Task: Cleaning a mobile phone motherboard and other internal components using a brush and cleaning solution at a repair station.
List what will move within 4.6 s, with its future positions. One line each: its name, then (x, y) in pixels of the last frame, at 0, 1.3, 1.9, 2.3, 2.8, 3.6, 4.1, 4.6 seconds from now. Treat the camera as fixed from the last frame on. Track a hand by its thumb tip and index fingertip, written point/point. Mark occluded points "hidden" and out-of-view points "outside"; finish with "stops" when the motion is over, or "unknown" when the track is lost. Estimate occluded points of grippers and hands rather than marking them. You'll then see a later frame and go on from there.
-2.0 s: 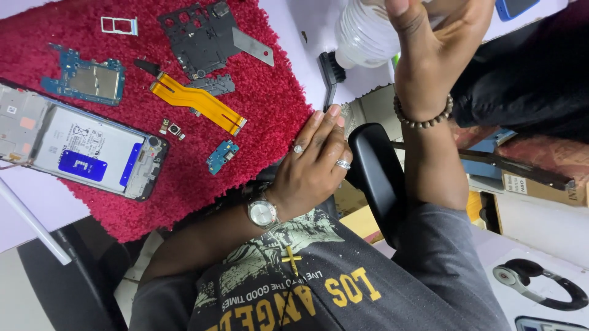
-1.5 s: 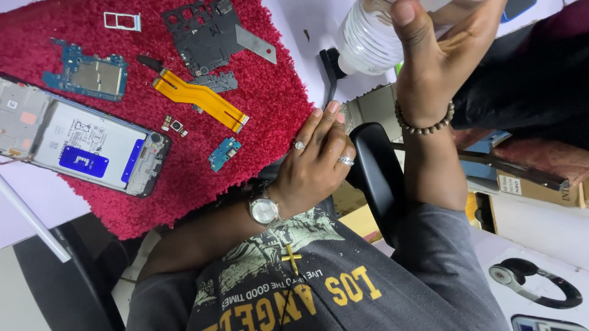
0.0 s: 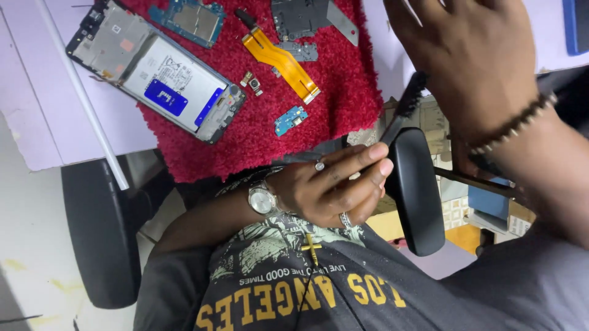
black cleaning brush: (393, 131) (393, 118) (389, 122) (387, 107) (392, 128) (363, 79) (371, 81) (367, 96)
small blue circuit board: (291, 120) (323, 123) hidden hidden hidden (303, 102) (312, 91) (306, 103)
left hand: (388, 186)/(382, 177) (307, 131)/(304, 128) (334, 149)/(338, 151) (296, 195)/(297, 201) (325, 170)/(324, 162) (273, 107)/(286, 73) (288, 112)/(296, 75) (281, 111)/(295, 103)
right hand: (424, 39)/outside (386, 117)/(362, 117) (358, 123)/(356, 128) (368, 104)/(359, 111) (369, 127)/(360, 128) (321, 99)/(322, 84) (329, 89)/(336, 78) (322, 102)/(329, 91)

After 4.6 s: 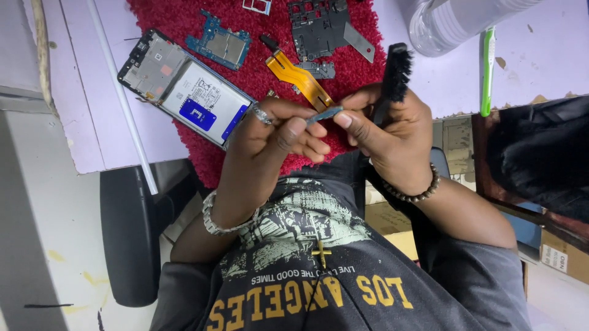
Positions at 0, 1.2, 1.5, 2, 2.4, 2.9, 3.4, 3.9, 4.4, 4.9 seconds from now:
black cleaning brush: (383, 109) (376, 96) (378, 97) (375, 105) (370, 111) (381, 119) (377, 125) (376, 92) (345, 142) (341, 147)
small blue circuit board: (324, 116) (321, 113) (322, 113) (319, 119) (324, 135) (323, 129) (321, 127) (314, 116) (308, 113) (306, 114)
left hand: (302, 123)/(314, 116) (304, 131)/(302, 101) (307, 131)/(308, 105) (305, 131)/(308, 122) (313, 135)/(313, 136) (314, 142)/(317, 120) (313, 135)/(310, 121) (312, 123)/(305, 124) (310, 125)/(303, 123) (308, 131)/(305, 126)
right hand: (339, 115)/(346, 104) (341, 111)/(342, 99) (341, 112)/(343, 100) (339, 122)/(337, 114) (342, 132)/(333, 119) (337, 128)/(345, 122) (335, 128)/(341, 122) (370, 125)/(370, 70) (359, 155)/(346, 127) (358, 164)/(339, 140)

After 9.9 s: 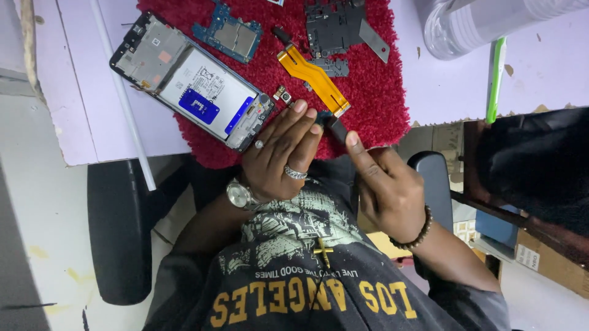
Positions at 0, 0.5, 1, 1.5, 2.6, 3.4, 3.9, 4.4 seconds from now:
black cleaning brush: (352, 148) (397, 148) (356, 169) (401, 149) (432, 162) (426, 118) (439, 104) (439, 104)
small blue circuit board: (323, 117) (328, 136) (350, 128) (329, 126) (353, 131) (345, 132) (348, 139) (341, 124)
left hand: (320, 132)/(323, 126) (320, 144)/(317, 132) (331, 143)/(332, 137) (315, 134)/(314, 129) (341, 143)/(340, 133) (333, 144)/(333, 132) (338, 141)/(334, 136) (328, 126)/(324, 127)
right hand: (366, 168)/(349, 144) (390, 170)/(402, 142) (363, 186)/(361, 169) (416, 153)/(408, 138) (415, 168)/(425, 156) (414, 136)/(415, 121) (426, 60)/(429, 46) unknown

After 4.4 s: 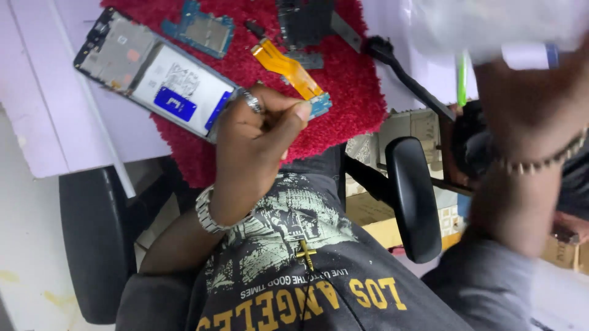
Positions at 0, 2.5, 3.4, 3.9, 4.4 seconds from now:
clear plastic bottle: hidden (390, 12) outside stops
black cleaning brush: (411, 85) (411, 85) (413, 104) (378, 115) (421, 74)

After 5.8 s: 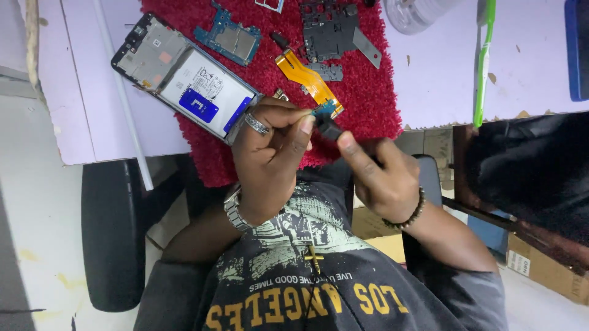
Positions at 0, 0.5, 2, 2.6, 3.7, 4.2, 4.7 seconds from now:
black cleaning brush: (348, 144) (425, 103) (347, 148) (395, 131) (383, 202) (370, 208) (396, 215)
small blue circuit board: (323, 109) (326, 120) (316, 113) (353, 145) (370, 141) (364, 150) (361, 278)
left hand: (308, 123)/(305, 118) (313, 126)/(310, 120) (301, 126)/(298, 120) (341, 148)/(343, 141) (339, 153)/(337, 115) (360, 176)/(355, 162) (355, 260)/(354, 260)
right hand: (354, 155)/(345, 140) (433, 117)/(425, 108) (345, 159)/(351, 143) (366, 149)/(369, 147) (380, 157)/(393, 164) (370, 162)/(368, 170) (378, 188)/(388, 167)

